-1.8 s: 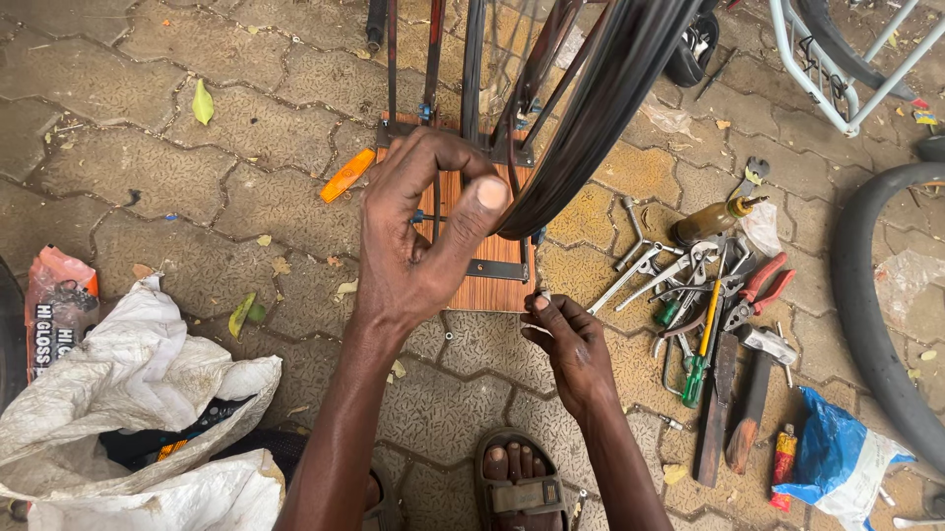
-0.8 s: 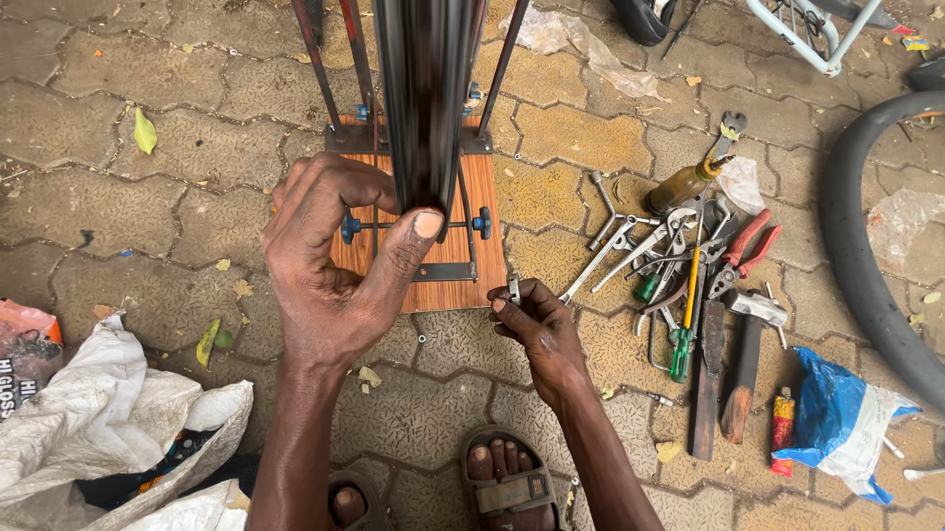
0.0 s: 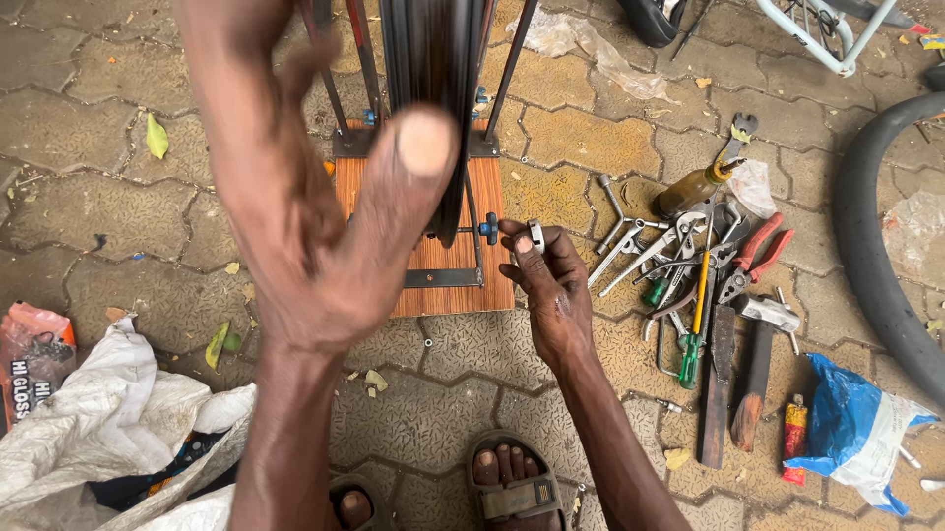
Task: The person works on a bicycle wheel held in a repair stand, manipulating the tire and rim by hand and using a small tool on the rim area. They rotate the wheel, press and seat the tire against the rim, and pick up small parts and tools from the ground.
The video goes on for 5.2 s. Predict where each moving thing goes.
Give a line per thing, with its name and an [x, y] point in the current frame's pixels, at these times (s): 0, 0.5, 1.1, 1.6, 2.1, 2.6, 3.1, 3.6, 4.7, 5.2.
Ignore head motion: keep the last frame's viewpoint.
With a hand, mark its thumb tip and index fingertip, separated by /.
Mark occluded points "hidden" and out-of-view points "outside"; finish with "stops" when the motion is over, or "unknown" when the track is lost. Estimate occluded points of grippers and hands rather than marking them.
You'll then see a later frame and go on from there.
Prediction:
black bicycle wheel rim: [434, 89] [433, 99] [434, 83] [432, 83] [436, 85] [429, 83] [423, 78] [417, 83] [400, 86] [395, 78]
round silver spoke wrench: [536, 236] [526, 254] [519, 258] [518, 262] [515, 265] [515, 261] [511, 267] [502, 267] stops
left hand: [383, 178]/[351, 95] [331, 147]/[387, 185] [427, 204]/[397, 176] [443, 194]/[418, 190] [442, 198]/[415, 197] [436, 197]/[414, 199] [433, 190]/[419, 192] [416, 227]/[401, 208] [409, 229]/[390, 202] [419, 201]/[381, 172]
right hand: [521, 244]/[519, 251] [512, 258]/[509, 266] [506, 263]/[503, 269] [504, 266]/[504, 273] [501, 270]/[500, 276] [502, 266]/[501, 273] [498, 273]/[497, 280] [487, 274]/[486, 281] stops

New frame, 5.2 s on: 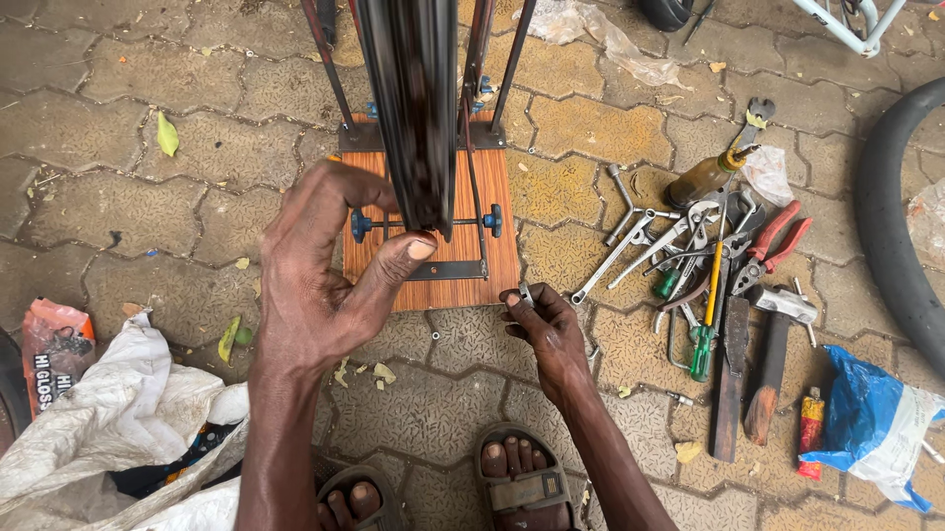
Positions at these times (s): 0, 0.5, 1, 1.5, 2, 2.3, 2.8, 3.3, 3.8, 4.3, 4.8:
black bicycle wheel rim: [413, 111] [410, 111] [400, 105] [418, 78] [466, 24] outside outside outside outside outside outside
round silver spoke wrench: [526, 294] [525, 292] [520, 282] [524, 187] [500, 94] [498, 60] [495, 3] outside outside outside outside
left hand: [438, 245]/[397, 211] [427, 238]/[417, 224] [424, 253]/[425, 214] [447, 214]/[439, 191] [466, 143]/[461, 123] [485, 18]/outside outside outside outside [531, 30]/outside [537, 16]/outside
right hand: [511, 300]/[510, 307] [511, 299]/[511, 307] [513, 294]/[508, 294] [513, 209]/[539, 170] [497, 120]/[506, 74] [489, 13]/outside outside outside outside outside outside

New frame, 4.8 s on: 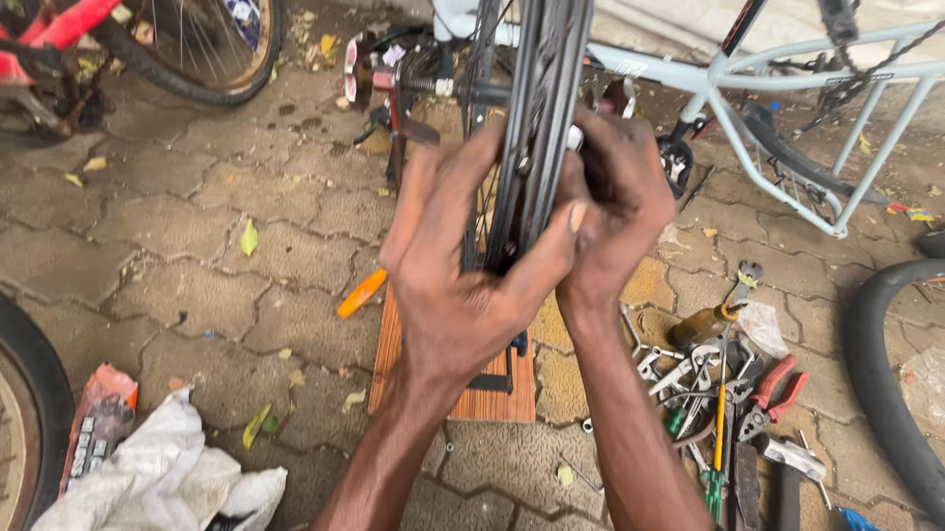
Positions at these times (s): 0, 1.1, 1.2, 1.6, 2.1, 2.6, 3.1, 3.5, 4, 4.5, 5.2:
black bicycle wheel rim: [534, 140] [544, 131] [546, 130] [549, 134] [513, 241] [525, 275] [538, 289] [541, 289] [542, 271] [529, 295] [465, 327]
round silver spoke wrench: [574, 137] hidden hidden hidden [628, 313] [585, 406] [552, 425] [546, 427] [545, 423] [581, 421] [573, 411]
left hand: [554, 223]/[486, 134] [565, 186]/[519, 98] [571, 183]/[517, 93] [581, 171]/[533, 86] [420, 286]/[463, 324] [414, 327]/[442, 314] [470, 370]/[459, 345] [515, 367]/[476, 348] [530, 355]/[492, 347] [508, 372]/[479, 364] [462, 443]/[413, 445]
right hand: [567, 150]/[574, 116] [572, 144]/[538, 81] [552, 117]/[551, 81] [568, 141]/[551, 113] [644, 321]/[634, 319] [587, 415]/[578, 407] [563, 430]/[551, 423] [558, 430]/[545, 425] [556, 429]/[545, 423] [559, 438]/[564, 426] [560, 419]/[547, 421]

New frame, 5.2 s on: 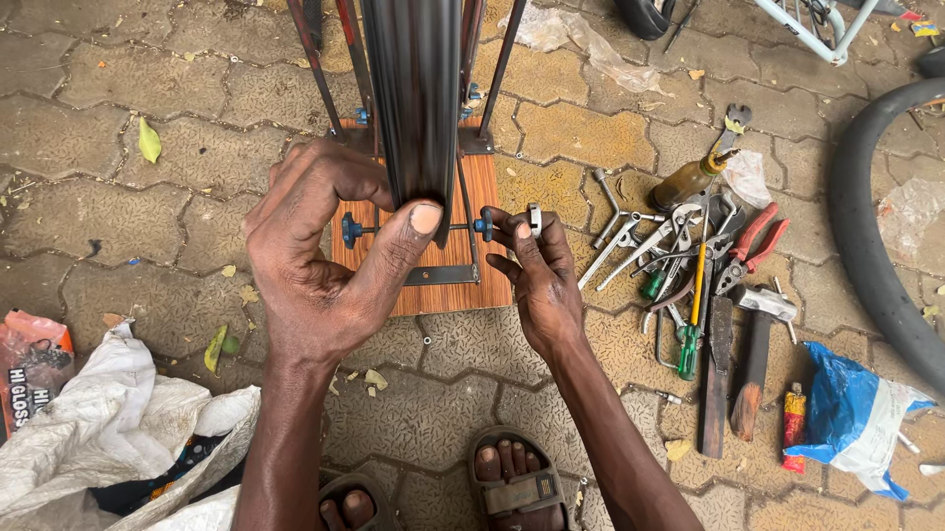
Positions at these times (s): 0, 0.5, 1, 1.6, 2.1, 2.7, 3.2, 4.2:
black bicycle wheel rim: [416, 106] [405, 111] [398, 110] [395, 115] [384, 124] [388, 126] [377, 133] [367, 137]
round silver spoke wrench: [534, 220] [532, 236] [548, 239] [464, 308] [514, 229] [512, 243] [511, 244] [457, 324]
left hand: [428, 206]/[390, 216] [417, 220]/[378, 230] [412, 228]/[372, 234] [405, 237]/[365, 244] [395, 242]/[378, 238] [334, 291]/[348, 249] [395, 267]/[371, 260] [386, 272]/[364, 290]
right hand: [524, 228]/[514, 232] [522, 241]/[508, 247] [535, 241]/[520, 254] [461, 318]/[451, 322] [490, 230]/[497, 244] [493, 240]/[499, 265] [499, 242]/[498, 266] [453, 335]/[447, 325]

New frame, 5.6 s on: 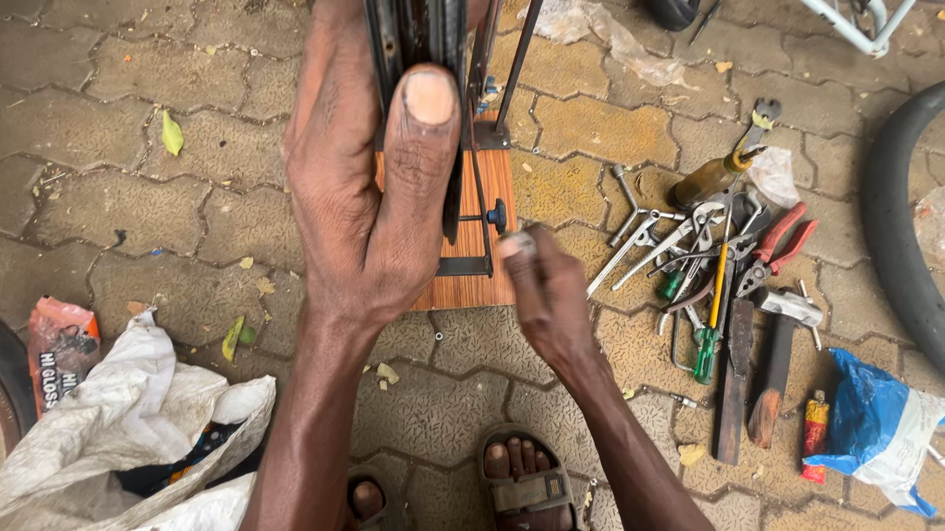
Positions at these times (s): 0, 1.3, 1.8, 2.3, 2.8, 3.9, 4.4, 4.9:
black bicycle wheel rim: [419, 52] [418, 109] [417, 110] [414, 106] [409, 114] [389, 63] [395, 82] [406, 62]
round silver spoke wrench: [521, 243] [539, 261] [537, 265] [538, 268] [538, 266] [518, 205] [505, 191] [477, 175]
left hand: [429, 121]/[396, 22] [417, 218]/[398, 196] [436, 220]/[402, 220] [427, 213]/[401, 221] [389, 222]/[364, 187] [415, 248]/[400, 238] [421, 264]/[409, 234] [424, 253]/[425, 215]
right hand: [514, 241]/[510, 261] [538, 258]/[524, 278] [533, 263]/[522, 282] [537, 266]/[525, 287] [536, 264]/[526, 287] [503, 233]/[518, 211] [488, 226]/[510, 159] [471, 214]/[478, 142]

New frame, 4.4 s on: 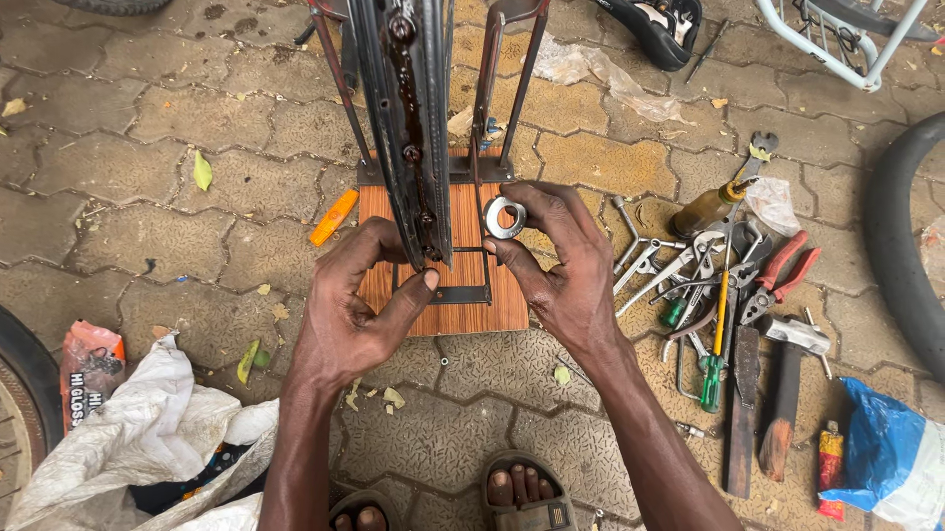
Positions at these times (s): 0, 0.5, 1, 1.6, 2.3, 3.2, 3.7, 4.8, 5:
black bicycle wheel rim: [408, 125] [417, 109] outside outside outside outside outside outside outside
round silver spoke wrench: [503, 217] [477, 203] hidden hidden outside hidden hidden hidden hidden
left hand: [429, 281]/[418, 255] [431, 272]/[432, 237] outside outside outside outside outside [486, 40]/outside unknown
right hand: [488, 248]/[507, 189] [473, 237]/[479, 174] outside outside outside outside outside [446, 1]/outside outside

